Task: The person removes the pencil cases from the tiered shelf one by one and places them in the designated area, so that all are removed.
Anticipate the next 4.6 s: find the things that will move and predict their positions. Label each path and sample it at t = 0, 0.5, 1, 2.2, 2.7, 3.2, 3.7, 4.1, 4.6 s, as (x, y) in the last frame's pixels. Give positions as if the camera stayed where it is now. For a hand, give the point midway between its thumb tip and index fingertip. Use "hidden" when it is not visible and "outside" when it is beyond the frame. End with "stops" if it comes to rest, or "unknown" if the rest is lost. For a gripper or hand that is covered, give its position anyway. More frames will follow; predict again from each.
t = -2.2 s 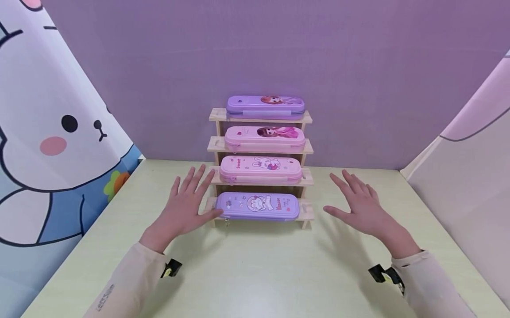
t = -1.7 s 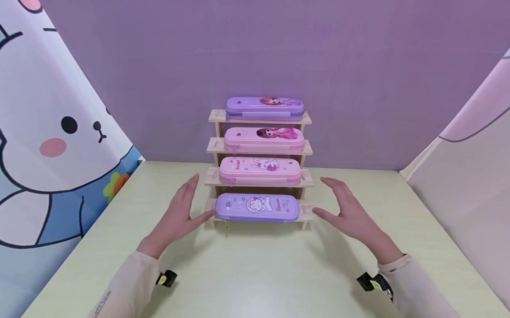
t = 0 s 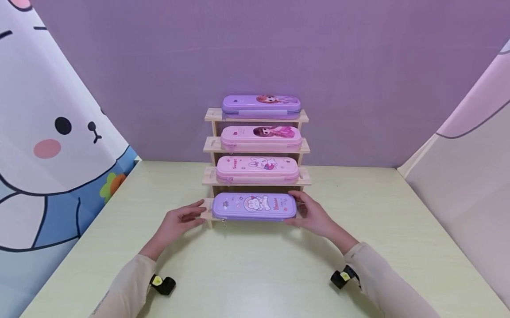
purple bunny pencil case: (254, 205) (254, 205) (255, 206) (267, 207) (281, 206) (301, 198) (323, 184) (344, 172) (356, 166)
right hand: (285, 207) (284, 207) (285, 208) (299, 210) (316, 213) (337, 210) (359, 201) (378, 194) (383, 190)

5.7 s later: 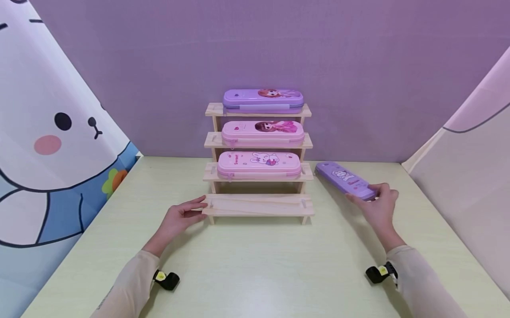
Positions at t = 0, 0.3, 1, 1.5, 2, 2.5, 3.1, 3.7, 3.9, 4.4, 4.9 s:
purple bunny pencil case: (345, 178) (337, 181) (329, 187) (329, 190) (327, 191) (328, 199) stops
right hand: (359, 192) (352, 199) (335, 206) (332, 208) (337, 205) (342, 190) (329, 175) (311, 168) (305, 165) (295, 163) (287, 163)

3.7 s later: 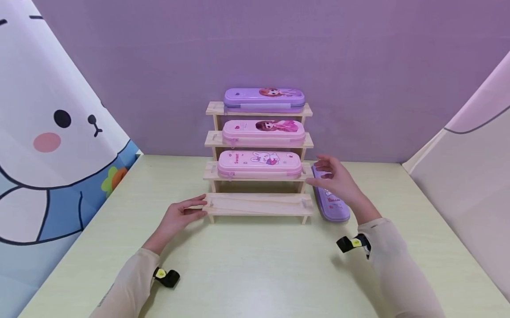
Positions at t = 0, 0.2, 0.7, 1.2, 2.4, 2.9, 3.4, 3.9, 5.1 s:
pink bunny pencil case: (260, 161) (260, 161) (260, 161) (260, 161) (262, 164) (270, 168) (289, 171) (308, 173) (360, 173)
right hand: (311, 168) (306, 165) (296, 163) (288, 163) (290, 168) (297, 172) (318, 176) (337, 180) (389, 188)

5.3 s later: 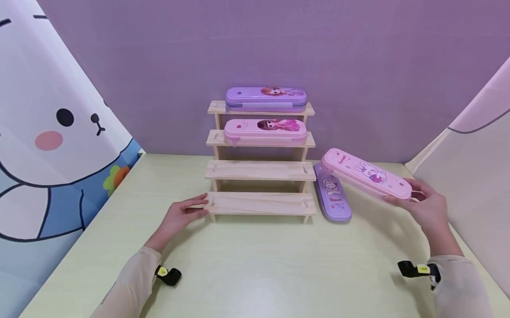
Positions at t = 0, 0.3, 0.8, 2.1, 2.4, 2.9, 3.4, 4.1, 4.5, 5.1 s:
pink bunny pencil case: (366, 173) (368, 173) (371, 180) (357, 187) (355, 188) (355, 189) (351, 192) stops
right hand: (393, 189) (393, 190) (395, 193) (370, 210) (369, 212) (370, 212) (373, 199) (335, 178) (321, 160) (310, 139)

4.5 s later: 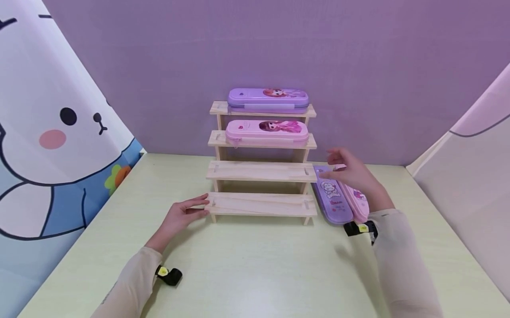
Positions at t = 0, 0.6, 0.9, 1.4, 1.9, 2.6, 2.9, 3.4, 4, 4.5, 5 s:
pink princess pencil case: (267, 130) (267, 130) (267, 130) (267, 130) (267, 130) (269, 133) (274, 136) (292, 144) (322, 152) (352, 158) (368, 161)
right hand: (322, 162) (312, 141) (307, 134) (298, 131) (294, 130) (296, 135) (300, 140) (318, 148) (350, 161) (379, 171) (396, 176)

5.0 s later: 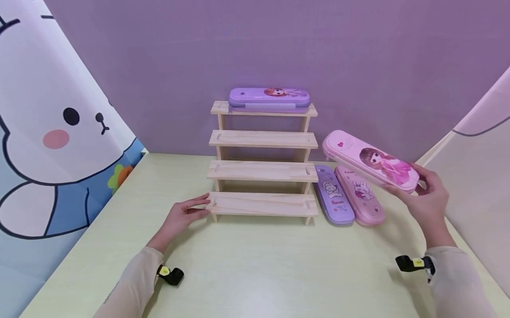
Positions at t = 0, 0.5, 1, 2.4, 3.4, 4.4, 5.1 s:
pink princess pencil case: (370, 161) (387, 164) (397, 174) (387, 192) stops
right hand: (398, 176) (412, 179) (419, 185) (405, 211) (408, 200) (346, 147) (314, 103)

